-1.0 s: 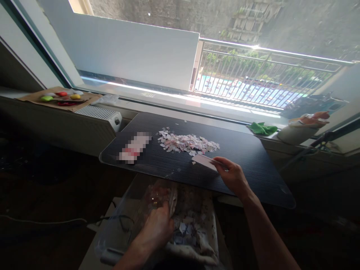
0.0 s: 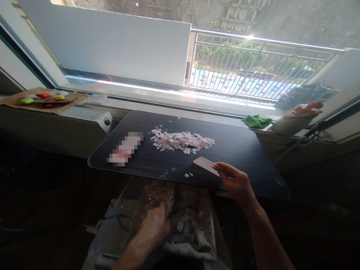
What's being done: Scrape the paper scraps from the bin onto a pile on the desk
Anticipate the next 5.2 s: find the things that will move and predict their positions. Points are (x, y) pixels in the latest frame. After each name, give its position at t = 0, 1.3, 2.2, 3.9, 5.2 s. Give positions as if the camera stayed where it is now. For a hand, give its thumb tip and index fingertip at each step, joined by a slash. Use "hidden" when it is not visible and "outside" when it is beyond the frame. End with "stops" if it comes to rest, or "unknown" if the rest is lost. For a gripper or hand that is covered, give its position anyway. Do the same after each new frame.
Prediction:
white plastic scraper: (207, 167) (179, 177) (184, 184) (205, 152) (200, 156)
fabric-lined basket: (190, 221) (198, 226) (198, 228) (181, 209) (182, 214)
clear plastic bin: (122, 224) (136, 223) (136, 222) (127, 201) (123, 210)
small clear plastic bag: (155, 197) (164, 197) (161, 198) (148, 191) (149, 191)
left hand: (164, 219)/(165, 212) (173, 223)/(174, 212) (171, 224)/(173, 210) (153, 218)/(153, 200) (156, 217)/(156, 200)
right hand: (218, 170)/(213, 165) (193, 188)/(181, 180) (202, 192)/(190, 184) (210, 158)/(210, 157) (208, 161)/(207, 160)

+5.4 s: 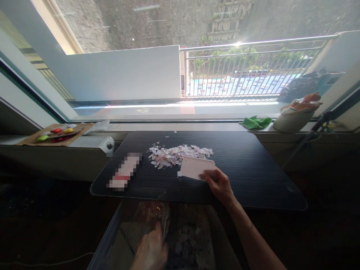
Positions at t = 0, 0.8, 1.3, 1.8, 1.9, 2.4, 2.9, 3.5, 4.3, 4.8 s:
white plastic scraper: (197, 169) (196, 173) (198, 173) (196, 183) (193, 190) (195, 191) (190, 193) (203, 173) (205, 177) (202, 195)
fabric-lined basket: (188, 238) (189, 241) (195, 247) (204, 251) (206, 252) (208, 253) (207, 252) (189, 245) stops
clear plastic bin: (126, 239) (125, 245) (127, 251) (134, 254) (135, 256) (137, 257) (137, 258) (120, 256) stops
small clear plastic bag: (152, 214) (151, 215) (157, 214) (164, 217) (167, 217) (168, 218) (166, 218) (149, 220) stops
left hand: (160, 244)/(159, 224) (160, 245)/(161, 227) (166, 250)/(169, 232) (176, 256)/(178, 236) (178, 260)/(180, 236) (179, 258)/(180, 232) (179, 256)/(180, 232) (160, 252)/(162, 237) (159, 249)/(161, 235) (158, 250)/(161, 241)
right hand: (205, 175)/(205, 172) (204, 179)/(204, 177) (205, 181)/(204, 177) (204, 192)/(199, 186) (203, 197)/(198, 191) (202, 202)/(197, 194) (198, 205)/(192, 199) (211, 180)/(208, 175) (212, 185)/(209, 181) (211, 203)/(206, 199)

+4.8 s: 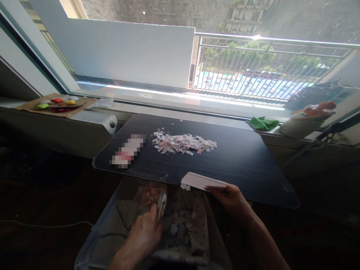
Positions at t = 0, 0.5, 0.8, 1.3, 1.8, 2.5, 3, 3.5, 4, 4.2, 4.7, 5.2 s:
white plastic scraper: (203, 182) (213, 167) (207, 157) (206, 160) (216, 156) (218, 158) (216, 160) (213, 158) (211, 160) (215, 160) (212, 163) (200, 160)
left hand: (155, 225)/(158, 218) (157, 226)/(160, 212) (160, 226)/(160, 210) (159, 226)/(160, 213) stops
right hand: (211, 190)/(206, 187) (217, 175)/(214, 171) (212, 163)/(210, 162) (211, 165)/(208, 163) (221, 164)/(219, 160) (223, 165)/(223, 161) (222, 165)/(222, 162) (218, 164)/(218, 161) (216, 166)/(217, 162) (220, 166)/(220, 163) (217, 170)/(217, 166) (208, 167)/(208, 164)

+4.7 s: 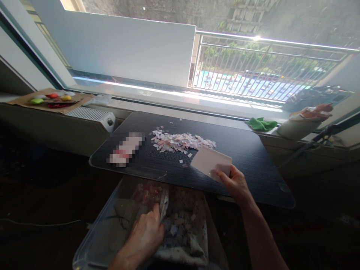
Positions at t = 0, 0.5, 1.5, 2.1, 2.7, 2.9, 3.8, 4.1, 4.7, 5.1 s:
white plastic scraper: (211, 163) (199, 160) (212, 168) (208, 179) (210, 182) (210, 179) (190, 164) (184, 175) (180, 179) (187, 174)
fabric-lined basket: (183, 224) (183, 224) (181, 222) (183, 226) (186, 228) (188, 229) (201, 229) (201, 230) (201, 231) (201, 233)
clear plastic bin: (116, 223) (116, 224) (113, 223) (114, 225) (117, 225) (120, 226) (137, 224) (138, 223) stops
small clear plastic bag: (148, 194) (148, 195) (145, 195) (147, 197) (149, 197) (151, 199) (163, 200) stops
left hand: (157, 224)/(159, 213) (156, 225)/(159, 213) (153, 219)/(156, 214) (154, 220)/(158, 216) (157, 223)/(160, 216) (158, 223)/(162, 219) (173, 227)/(175, 216) stops
right hand: (216, 170)/(216, 166) (207, 167)/(207, 163) (216, 174)/(214, 170) (216, 186)/(212, 183) (218, 190)/(213, 185) (217, 189)/(213, 184) (193, 174)/(191, 170) (191, 184)/(187, 179) (188, 188)/(184, 183) (193, 184)/(190, 178)

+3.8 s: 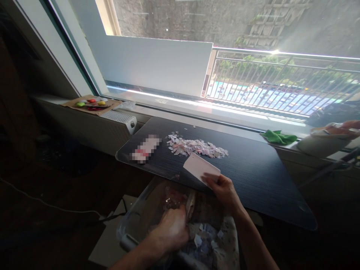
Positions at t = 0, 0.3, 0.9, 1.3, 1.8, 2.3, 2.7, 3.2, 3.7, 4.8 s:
white plastic scraper: (201, 168) (196, 178) (192, 181) (198, 177) (220, 156) (215, 154) (213, 155) (217, 164) (221, 168) (216, 172)
fabric-lined basket: (209, 234) (209, 235) (209, 236) (209, 238) (185, 222) (187, 220) (186, 220) (186, 220) (186, 222) (199, 232)
clear plastic bin: (150, 218) (150, 217) (152, 216) (152, 217) (125, 215) (130, 209) (130, 209) (130, 208) (129, 209) (140, 216)
small clear plastic bag: (174, 200) (174, 199) (175, 199) (175, 198) (154, 197) (157, 193) (158, 193) (158, 192) (158, 194) (169, 196)
left hand: (182, 227)/(184, 217) (182, 228)/(185, 218) (182, 227)/(185, 217) (183, 227)/(185, 217) (160, 216)/(164, 210) (161, 214)/(165, 210) (162, 214)/(165, 211) (162, 213)/(165, 211) (162, 214)/(165, 212) (174, 224)/(177, 215)
right hand: (204, 178)/(202, 174) (202, 187)/(198, 182) (199, 190)/(195, 185) (204, 187)/(201, 182) (221, 163)/(221, 160) (220, 162)/(217, 158) (219, 162)/(216, 159) (222, 172)/(220, 168) (224, 175)/(221, 172) (220, 181)/(218, 177)

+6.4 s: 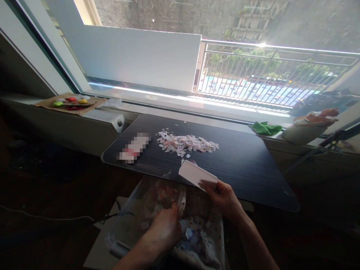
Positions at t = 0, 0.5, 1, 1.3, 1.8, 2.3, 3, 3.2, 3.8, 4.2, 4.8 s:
white plastic scraper: (197, 175) (219, 167) (217, 168) (211, 170) (208, 167) (214, 170) (206, 177) (207, 180) (217, 163) (201, 160) (208, 168)
fabric-lined basket: (200, 228) (191, 224) (191, 222) (191, 222) (190, 223) (190, 223) (184, 220) (185, 221) (203, 228) (202, 227) (199, 226)
clear plastic bin: (138, 219) (129, 218) (128, 217) (128, 217) (128, 218) (127, 217) (122, 215) (123, 215) (140, 216) (140, 217) (136, 216)
small clear plastic bag: (166, 197) (159, 195) (158, 195) (159, 195) (159, 194) (159, 194) (152, 193) (153, 192) (169, 195) (169, 196) (166, 195)
left hand: (173, 225)/(176, 211) (165, 220)/(168, 213) (164, 219)/(167, 210) (164, 219)/(167, 212) (164, 219)/(167, 214) (163, 219)/(167, 212) (157, 214)/(161, 212) (158, 214)/(162, 212) (174, 221)/(176, 214) (174, 223)/(177, 216) (172, 220)/(175, 214)
right hand: (203, 186)/(199, 180) (223, 177)/(222, 173) (221, 175)/(219, 172) (217, 178)/(215, 176) (212, 174)/(211, 171) (219, 179)/(217, 175) (214, 184)/(214, 179) (216, 185)/(214, 181) (222, 170)/(224, 167) (207, 164)/(207, 161) (216, 175)/(215, 171)

